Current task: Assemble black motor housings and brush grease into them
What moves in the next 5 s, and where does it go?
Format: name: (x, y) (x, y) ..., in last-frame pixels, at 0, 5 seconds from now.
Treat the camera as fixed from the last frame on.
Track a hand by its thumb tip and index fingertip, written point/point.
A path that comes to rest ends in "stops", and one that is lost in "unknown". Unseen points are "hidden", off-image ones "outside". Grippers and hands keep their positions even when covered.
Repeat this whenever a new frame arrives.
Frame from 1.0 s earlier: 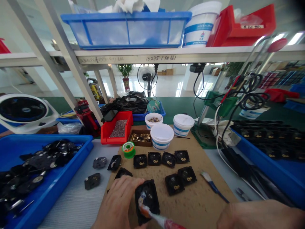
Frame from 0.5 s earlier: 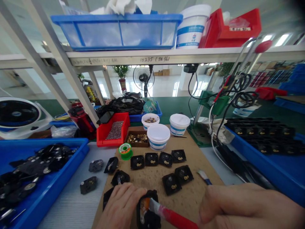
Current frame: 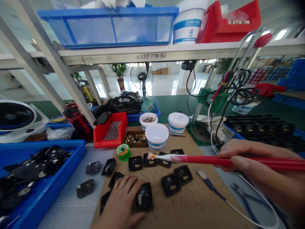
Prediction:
red-handled grease brush: (224, 162) (238, 148)
black motor housing: (144, 197) (136, 197)
left hand: (138, 214)/(142, 183) (138, 171)/(135, 155)
right hand: (231, 160)/(227, 157) (244, 143)/(242, 142)

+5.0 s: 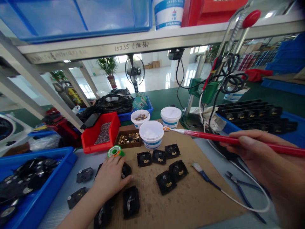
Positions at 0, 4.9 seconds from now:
black motor housing: (125, 170) (120, 175)
black motor housing: (144, 159) (135, 212)
left hand: (131, 174)/(127, 158) (133, 226)/(135, 194)

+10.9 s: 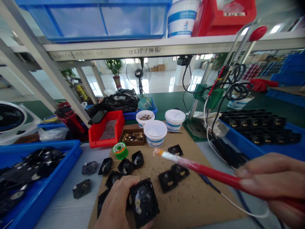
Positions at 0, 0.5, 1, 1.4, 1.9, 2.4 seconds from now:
red-handled grease brush: (226, 179) (164, 186) (248, 190) (277, 184) (251, 164) (174, 126)
black motor housing: (144, 202) (147, 206) (149, 155) (147, 159) stops
left hand: (143, 213)/(139, 183) (151, 224)/(146, 184) (155, 162)/(152, 148) (157, 172)/(153, 153) (150, 188)/(159, 170) (141, 162)/(148, 147)
right hand: (233, 192)/(216, 182) (167, 217)/(158, 209) (226, 181)/(218, 166) (270, 179)/(260, 171) (238, 156)/(228, 151) (170, 125)/(168, 127)

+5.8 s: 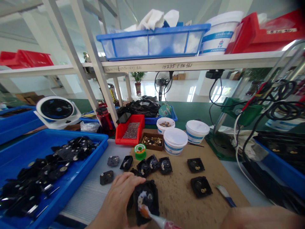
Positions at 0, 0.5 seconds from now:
black motor housing: (146, 202) (152, 207)
left hand: (137, 214)/(145, 182) (145, 225)/(153, 190)

